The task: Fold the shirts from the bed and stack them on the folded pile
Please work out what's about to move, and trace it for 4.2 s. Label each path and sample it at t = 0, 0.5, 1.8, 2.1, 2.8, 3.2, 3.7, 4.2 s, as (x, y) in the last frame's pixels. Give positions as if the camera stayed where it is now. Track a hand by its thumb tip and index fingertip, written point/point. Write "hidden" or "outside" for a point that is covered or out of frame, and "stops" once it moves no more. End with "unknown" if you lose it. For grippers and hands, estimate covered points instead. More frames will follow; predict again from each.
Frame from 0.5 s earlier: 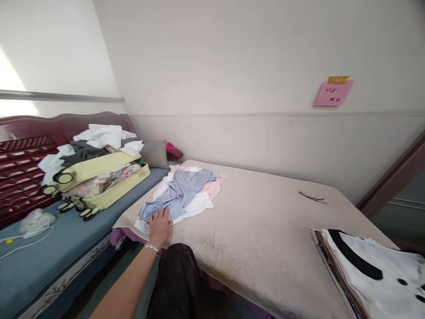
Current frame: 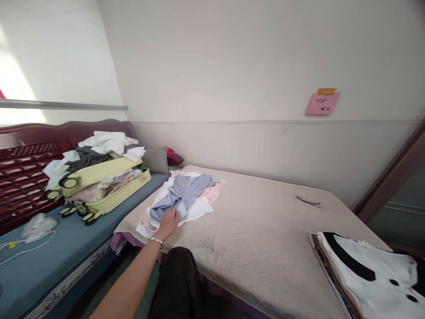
light blue striped shirt: (183, 195) (215, 180) (184, 232) (179, 235) (174, 248) (185, 263) (180, 266) (176, 268)
left hand: (180, 210)/(179, 214) (210, 149)/(209, 145) (168, 199)/(152, 162) (161, 202)/(146, 171) (149, 212)/(136, 189) (171, 257)/(173, 250) (173, 259)/(176, 246) (186, 295)/(183, 306)

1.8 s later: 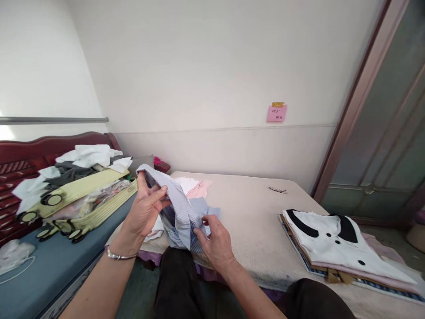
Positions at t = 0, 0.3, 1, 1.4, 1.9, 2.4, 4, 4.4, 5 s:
light blue striped shirt: (182, 215) (178, 218) (175, 230) (184, 247) (180, 247) (177, 251) (187, 225) (215, 205) (238, 143)
left hand: (170, 188)/(153, 166) (164, 192)/(149, 172) (155, 201)/(141, 188) (172, 243)/(172, 239) (174, 240)/(175, 233) (187, 264)/(186, 273) (138, 214)/(136, 219) (166, 181)/(164, 187) (207, 138)/(206, 141)
right hand: (199, 228)/(201, 220) (195, 228)/(193, 220) (187, 248)/(181, 244) (196, 253)/(193, 256) (187, 254)/(184, 243) (202, 262)/(202, 269) (221, 216)/(226, 216) (254, 172)/(257, 175) (277, 121)/(279, 122)

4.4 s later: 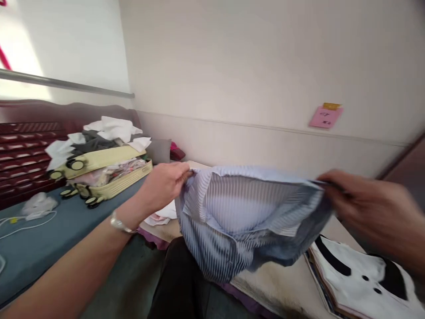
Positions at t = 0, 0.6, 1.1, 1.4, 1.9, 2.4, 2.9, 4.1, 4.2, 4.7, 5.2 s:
light blue striped shirt: (249, 217) (282, 144) (250, 206) (252, 212) (252, 221) (249, 225) (255, 221) (251, 226) (252, 227) (251, 225) (251, 219)
left hand: (191, 173)/(187, 179) (242, 130)/(239, 134) (225, 213)/(224, 217) (220, 210)/(223, 214) (217, 226)/(219, 228) (220, 195)/(218, 195) (207, 189)/(203, 187) (233, 227)/(231, 216) (233, 228)/(231, 216) (234, 228)/(232, 216) (237, 231)/(233, 217)
right hand: (313, 188)/(313, 192) (354, 123)/(352, 126) (287, 237)/(284, 241) (289, 243)/(281, 243) (303, 259)/(293, 260) (299, 260)/(291, 259) (298, 268)/(294, 260) unknown

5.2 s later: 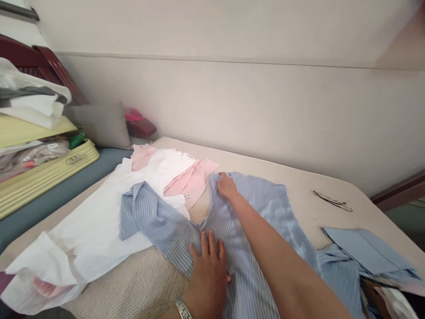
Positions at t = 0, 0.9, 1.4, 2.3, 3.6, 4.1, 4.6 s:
light blue striped shirt: (256, 244) (256, 248) (247, 246) (251, 253) (267, 252) (261, 262) (260, 263)
left hand: (230, 273)/(223, 241) (216, 264)/(212, 244) (217, 277)/(214, 245) outside outside (228, 289)/(220, 286) outside
right hand: (219, 181)/(219, 178) (206, 196)/(209, 188) (260, 192)/(268, 188) outside outside outside outside

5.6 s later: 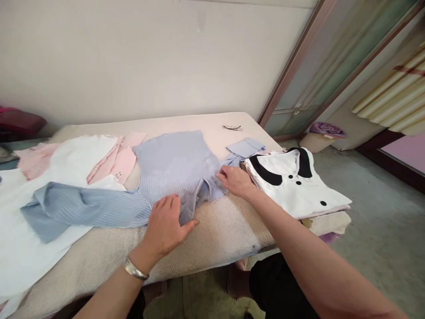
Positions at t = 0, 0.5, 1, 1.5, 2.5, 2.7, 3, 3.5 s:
light blue striped shirt: (178, 170) (178, 169) (179, 168) (178, 168) (183, 187) (182, 190) (180, 193) (179, 196)
left hand: (194, 218)/(183, 205) (172, 207)/(173, 209) (166, 181)/(161, 183) (167, 185)/(162, 190) (178, 226)/(177, 227) (96, 207)/(93, 215) (72, 213)/(67, 215) (56, 196)/(62, 198)
right hand: (217, 175)/(221, 177) (224, 183)/(221, 180) (220, 176)/(216, 176) (220, 175)/(222, 180) (221, 218)/(224, 213) (211, 211)/(215, 210) (202, 215)/(206, 214) (194, 211)/(200, 211)

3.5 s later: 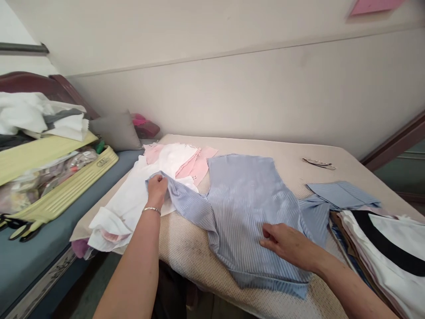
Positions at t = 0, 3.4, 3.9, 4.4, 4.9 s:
light blue striped shirt: (251, 217) (253, 215) (250, 213) (251, 208) (253, 209)
left hand: (167, 179)/(168, 181) (220, 264)/(229, 247) (219, 253)/(223, 244) (219, 258)/(216, 248) (218, 257)/(222, 251)
right hand: (263, 239)/(272, 243) (305, 154)/(303, 155) (297, 158)/(299, 157) (235, 242)/(228, 241) (245, 244)/(239, 245)

